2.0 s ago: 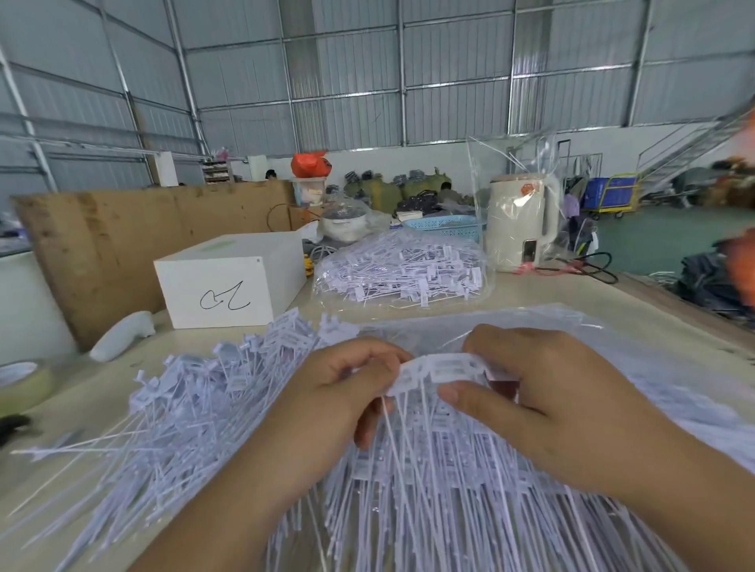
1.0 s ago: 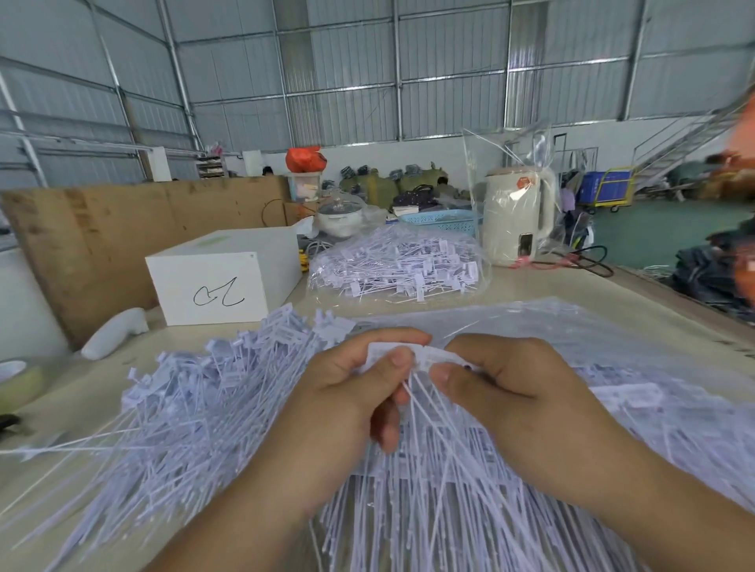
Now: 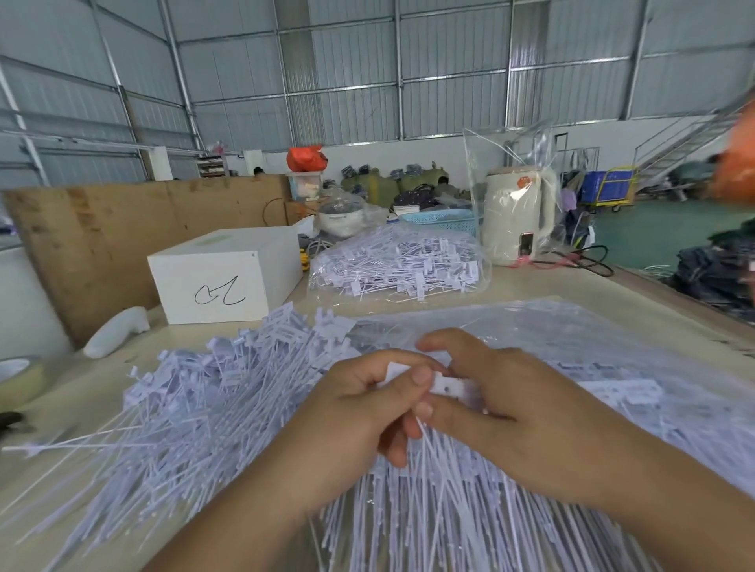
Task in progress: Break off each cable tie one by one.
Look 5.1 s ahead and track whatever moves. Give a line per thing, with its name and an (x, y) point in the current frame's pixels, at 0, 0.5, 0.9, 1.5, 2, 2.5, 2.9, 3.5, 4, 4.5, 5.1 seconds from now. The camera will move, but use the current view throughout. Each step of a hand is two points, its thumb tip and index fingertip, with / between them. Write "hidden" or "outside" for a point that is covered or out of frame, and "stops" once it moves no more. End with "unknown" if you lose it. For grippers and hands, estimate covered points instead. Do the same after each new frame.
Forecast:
white tagged cable ties: (429, 387) (393, 349) (430, 376) (413, 372) (406, 367) (407, 387) (394, 372) (384, 343) (401, 367) (407, 376) (379, 353)
left hand: (438, 369)/(446, 370) (380, 329)/(403, 351) (420, 358)/(446, 362) (418, 361)/(432, 352) (434, 341)/(431, 351) (450, 400)/(440, 386) (398, 367)/(402, 352) (405, 333)/(398, 334) (432, 365)/(434, 356) (446, 379)/(438, 372) (395, 350)/(386, 336)
right hand: (417, 399)/(411, 367) (462, 316)/(495, 367) (420, 394)/(414, 336) (426, 371)/(483, 404) (413, 377)/(405, 313) (390, 423)/(403, 302) (430, 385)/(460, 390) (453, 313)/(503, 372) (410, 416)/(405, 298) (402, 415)/(399, 339) (455, 371)/(467, 351)

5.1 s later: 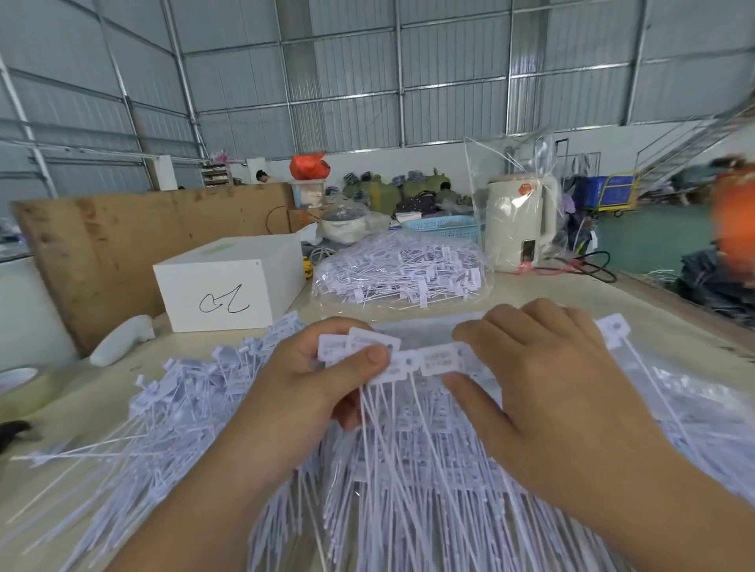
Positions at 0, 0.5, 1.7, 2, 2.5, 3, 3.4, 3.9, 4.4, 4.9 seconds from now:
white tagged cable ties: (383, 363) (396, 374) (386, 359) (376, 359) (404, 369) (405, 376) (363, 346) (350, 332) (344, 331) (357, 342)
left hand: (400, 360)/(390, 346) (411, 379)/(405, 360) (412, 356)/(409, 343) (399, 345)/(395, 338) (427, 370)/(429, 355) (442, 392)/(425, 382) (373, 344)/(365, 335) (347, 322)/(341, 322) (346, 320)/(343, 323) (379, 332)/(364, 329)
right hand: (459, 381)/(471, 361) (431, 407)/(442, 382) (450, 361)/(462, 377) (435, 362)/(450, 386) (422, 397)/(428, 335) (409, 405)/(412, 333) (461, 362)/(474, 339) (456, 377)/(449, 363) (460, 360)/(462, 372) (456, 374)/(458, 351)

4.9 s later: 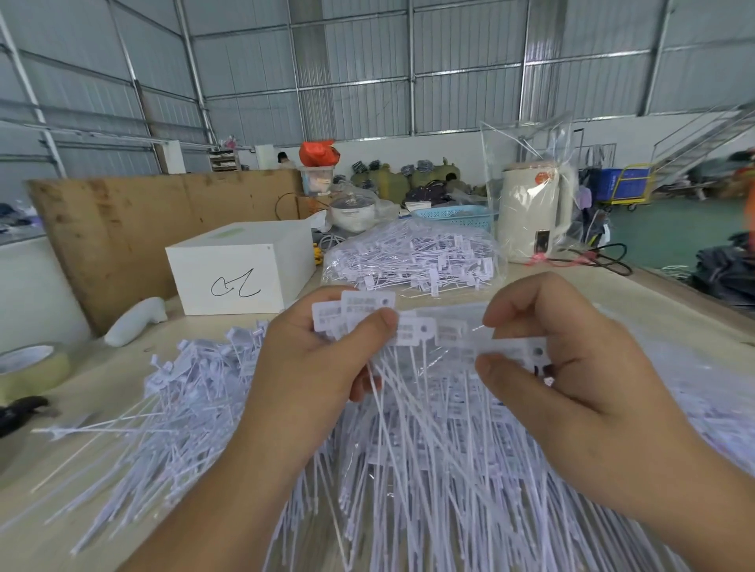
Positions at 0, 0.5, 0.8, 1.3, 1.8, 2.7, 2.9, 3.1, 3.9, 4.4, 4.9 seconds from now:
white tagged cable ties: (380, 323) (360, 311) (353, 309) (300, 274) (295, 274) (411, 348) (409, 339) (400, 332) (432, 352) (437, 355) (483, 322)
left hand: (402, 314)/(385, 311) (374, 293)/(361, 291) (369, 296)/(358, 286) (294, 260)/(287, 265) (279, 264)/(283, 288) (448, 345)/(426, 331) (439, 337)/(431, 320) (433, 327)/(423, 310) (451, 332)/(450, 353) (414, 329)/(423, 348) (524, 450)/(508, 375)
right hand: (482, 358)/(487, 333) (462, 386)/(461, 347) (461, 376)/(471, 367) (498, 366)/(492, 334) (588, 391)/(567, 388) (455, 376)/(490, 400) (463, 354)/(497, 390) (451, 333)/(488, 393) (427, 355)/(401, 352) (411, 379)/(395, 342) (466, 328)/(465, 308)

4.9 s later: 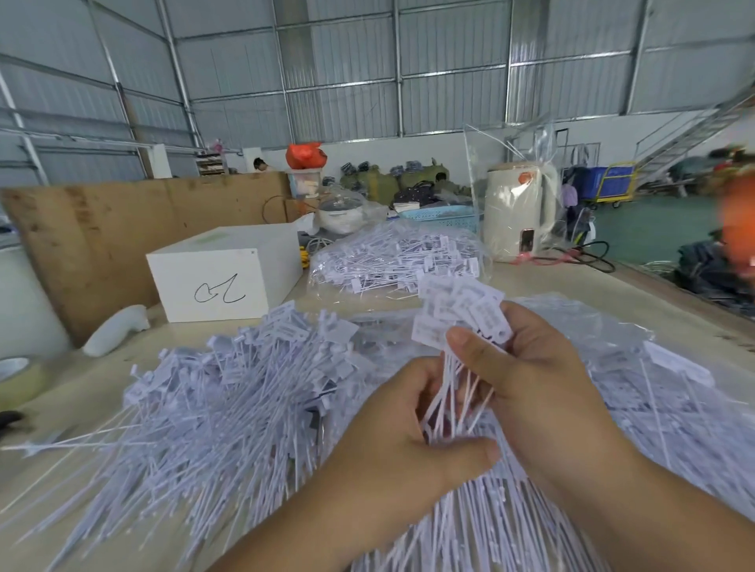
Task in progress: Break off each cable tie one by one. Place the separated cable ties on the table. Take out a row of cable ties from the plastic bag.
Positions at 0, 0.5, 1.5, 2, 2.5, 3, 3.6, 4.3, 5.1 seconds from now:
white tagged cable ties: (460, 324) (402, 276) hidden hidden hidden hidden hidden hidden hidden
row of white tagged cable ties: hidden hidden hidden (449, 382) (429, 381) (441, 326) (429, 383) (406, 357) (409, 414)
left hand: (501, 452)/(486, 377) (406, 350)/(424, 356) (329, 348)/(296, 296) (435, 405)/(436, 380) (370, 369)/(394, 340) (367, 323)/(364, 343) (427, 355)/(421, 390) (387, 322)/(403, 367) (433, 366)/(431, 400)
right hand: (444, 330)/(442, 311) (470, 321)/(449, 304) (431, 390)/(435, 400) (427, 390)/(456, 353) (438, 387)/(442, 361) (464, 350)/(496, 338) (446, 408)/(436, 405) (413, 348)/(420, 400) (418, 404)/(400, 331)

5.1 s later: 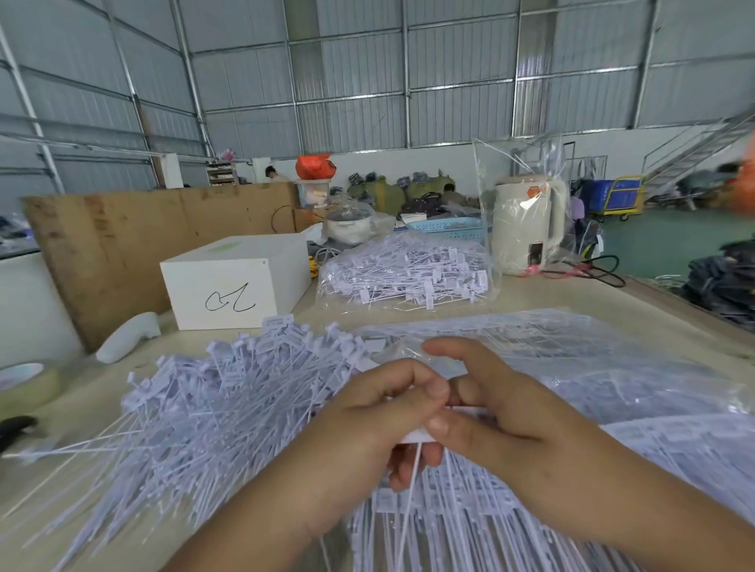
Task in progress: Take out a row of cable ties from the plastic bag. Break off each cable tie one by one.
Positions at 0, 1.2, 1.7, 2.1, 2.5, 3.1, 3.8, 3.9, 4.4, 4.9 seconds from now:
row of white tagged cable ties: (425, 432) (440, 391) (432, 396) (390, 355) (447, 397) (426, 395) (415, 370) (440, 403) (437, 391) (438, 405)
left hand: (450, 384)/(447, 417) (430, 355)/(449, 355) (441, 371)/(432, 362) (387, 347)/(396, 351) (444, 367)/(458, 355) (445, 388)/(438, 385) (432, 365)/(418, 364) (450, 379)/(443, 388) (437, 376)/(440, 383) (457, 391)/(443, 397)
right hand: (434, 422)/(415, 348) (433, 411)/(443, 379) (446, 398)/(486, 424) (537, 270)/(533, 325) (434, 410)/(448, 378) (451, 410)/(496, 437) (475, 352)/(472, 351) (424, 435)/(413, 400) (432, 417)/(486, 445) (431, 432)/(474, 449)

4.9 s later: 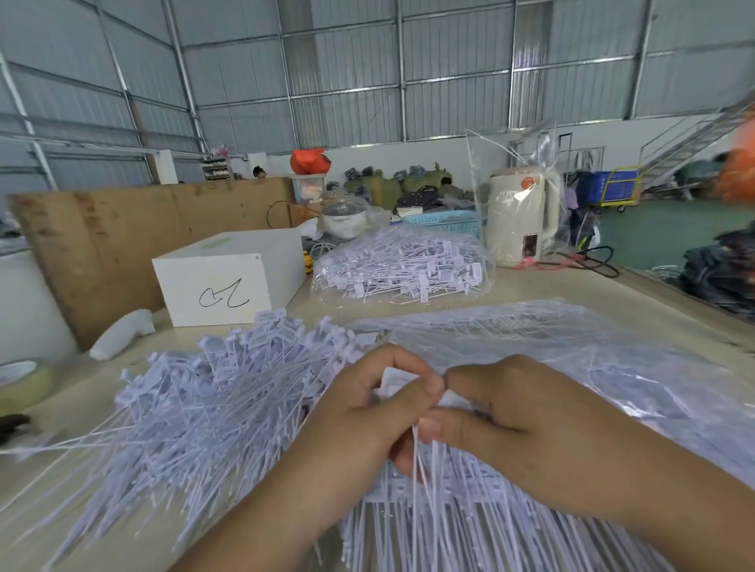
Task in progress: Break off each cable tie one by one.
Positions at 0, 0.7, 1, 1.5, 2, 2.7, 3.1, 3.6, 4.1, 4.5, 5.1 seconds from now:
row of white tagged cable ties: (425, 394) (409, 373) (410, 357) (413, 385) (416, 377) (432, 387) (424, 387) (409, 353) (403, 354) (389, 355) (405, 364)
left hand: (443, 380)/(430, 386) (423, 350)/(411, 361) (403, 344)/(405, 351) (426, 349)/(422, 368) (417, 361)/(412, 356) (452, 375)/(424, 369) (474, 402)/(448, 384) (422, 363)/(397, 339) (401, 351)/(392, 345) (409, 346)/(391, 340) (431, 362)/(402, 345)
right hand: (417, 420)/(460, 437) (417, 382)/(444, 417) (425, 360)/(447, 400) (405, 407)/(402, 311) (428, 399)/(443, 403) (409, 417)/(406, 344) (414, 421)/(408, 335) (427, 366)/(438, 391) (422, 352)/(451, 407) (443, 357)/(444, 324) (424, 383)/(420, 347)

